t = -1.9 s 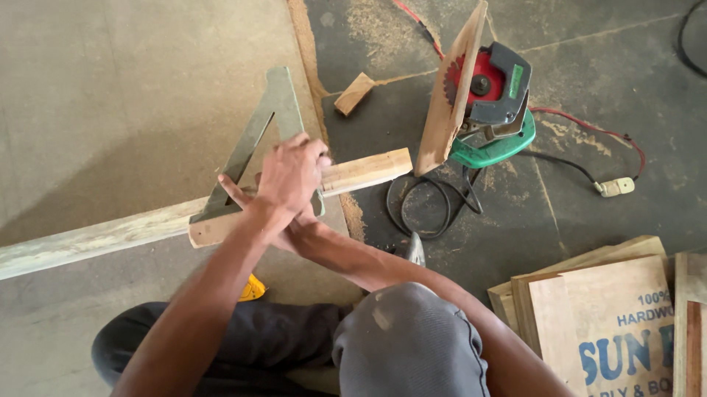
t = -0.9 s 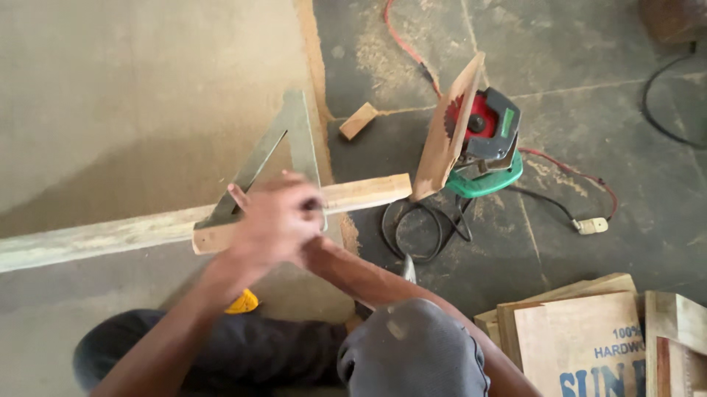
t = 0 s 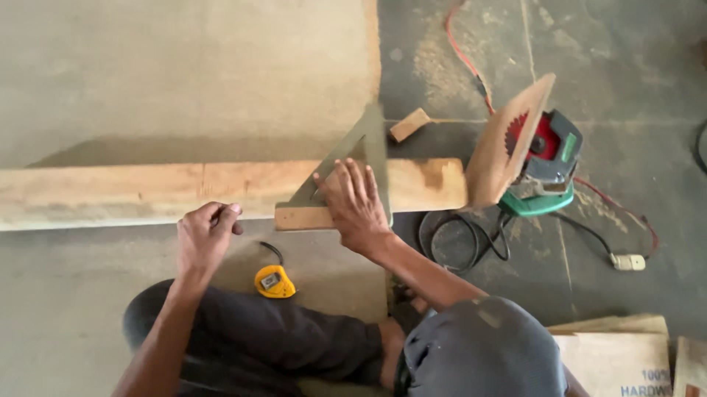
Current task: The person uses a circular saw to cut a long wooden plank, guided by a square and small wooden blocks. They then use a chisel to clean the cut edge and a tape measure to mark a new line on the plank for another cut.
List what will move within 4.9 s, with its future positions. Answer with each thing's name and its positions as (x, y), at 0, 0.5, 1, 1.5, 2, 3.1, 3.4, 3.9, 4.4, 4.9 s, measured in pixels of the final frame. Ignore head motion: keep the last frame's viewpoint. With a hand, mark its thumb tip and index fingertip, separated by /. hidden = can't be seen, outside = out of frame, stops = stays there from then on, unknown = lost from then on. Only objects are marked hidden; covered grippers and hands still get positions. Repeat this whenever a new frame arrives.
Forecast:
long wooden plank: (210, 193) (235, 196) (234, 198) (232, 197) stops
triangular metal square with wooden fence: (348, 176) (342, 183) (338, 182) (336, 182) (336, 186) (335, 186) (329, 188) (332, 188) (336, 187) (343, 189)
black and silver marker pen: (221, 213) hidden hidden hidden hidden (331, 180) (385, 195) (393, 192) hidden hidden
left hand: (236, 209)/(237, 216) (304, 202)/(293, 187) (294, 206)/(285, 193) (295, 207)/(286, 192) (296, 206)/(288, 192) (327, 189)/(331, 165) (394, 199)/(394, 180) (395, 201)/(396, 186) (396, 226)/(394, 230) (396, 151)/(398, 152)
right hand: (348, 219)/(319, 176) (333, 215)/(326, 176) (323, 222)/(321, 186) (322, 221)/(319, 187) (323, 221)/(321, 188) (323, 234)/(317, 191) (314, 227)/(315, 199) (328, 212)/(320, 194) (315, 217)/(320, 186) (313, 230)/(320, 193)

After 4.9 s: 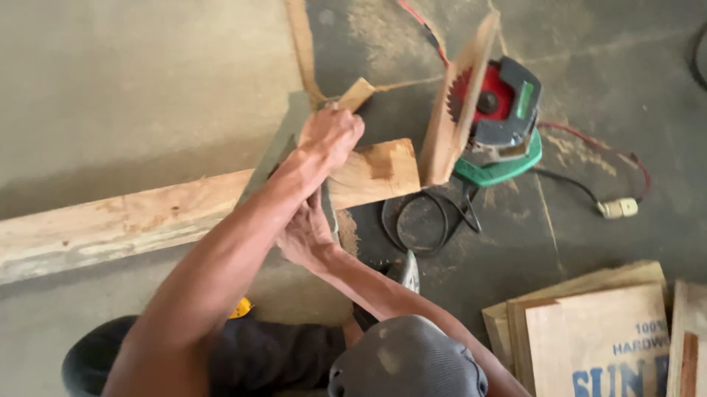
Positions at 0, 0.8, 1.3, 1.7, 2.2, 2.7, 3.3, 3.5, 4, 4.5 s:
triangular metal square with wooden fence: (291, 185) (292, 179) (293, 180) (292, 170) (294, 169) (291, 175) (287, 183) (287, 182) (293, 180) (295, 179)
black and silver marker pen: hidden hidden hidden hidden (96, 260) (83, 342) outside stops
left hand: (343, 131)/(345, 132) (369, 136)/(368, 138) (363, 166)/(365, 165) (360, 160)/(367, 152) (136, 237)/(105, 215) (93, 371)/(59, 352) (314, 242)/(306, 166) (305, 244)/(315, 166) (314, 249)/(321, 166) (311, 249)/(323, 166)
right hand: (266, 235)/(266, 194) (267, 234)/(268, 182) (275, 228)/(271, 172) (287, 215)/(277, 167) (299, 213)/(283, 173) (305, 225)/(283, 178) (306, 198)/(290, 143) (306, 198)/(297, 143) (323, 191)/(314, 145) (323, 198)/(310, 152)

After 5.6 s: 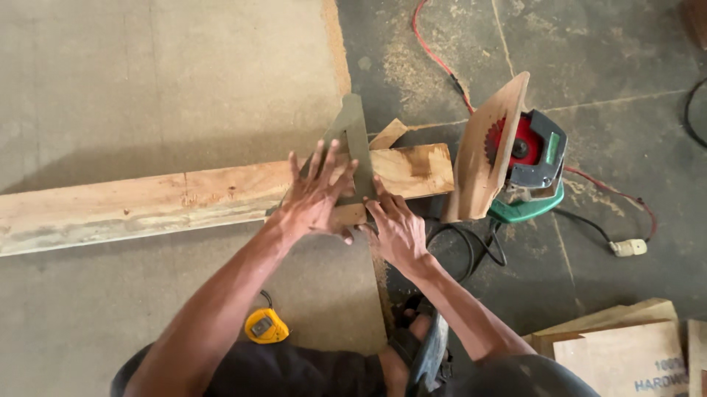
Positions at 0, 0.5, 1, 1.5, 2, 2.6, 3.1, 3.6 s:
long wooden plank: (204, 198) (210, 198) (215, 197) (219, 198) (214, 197) (203, 199) stops
triangular metal square with wooden fence: (331, 179) (333, 176) (331, 178) (326, 179) (333, 174) (336, 172) (340, 172) (342, 169)
green circular saw with wooden base: (517, 158) (517, 158) (517, 158) (526, 158) (565, 198) (457, 230) (441, 233) (442, 228)
left hand: (353, 245)/(354, 159) (330, 158)/(314, 141) (325, 156)/(310, 140) (322, 158)/(301, 158) (327, 152)/(306, 154) (334, 149)/(309, 148) (336, 147)/(312, 144) (339, 142)/(313, 134)
right hand: (363, 229)/(369, 202) (357, 230)/(368, 203) (519, 224)/(521, 220) (545, 188)/(538, 177) (576, 199)/(573, 182) (482, 246)/(478, 237) (462, 248)/(462, 240) (464, 234)/(464, 230)

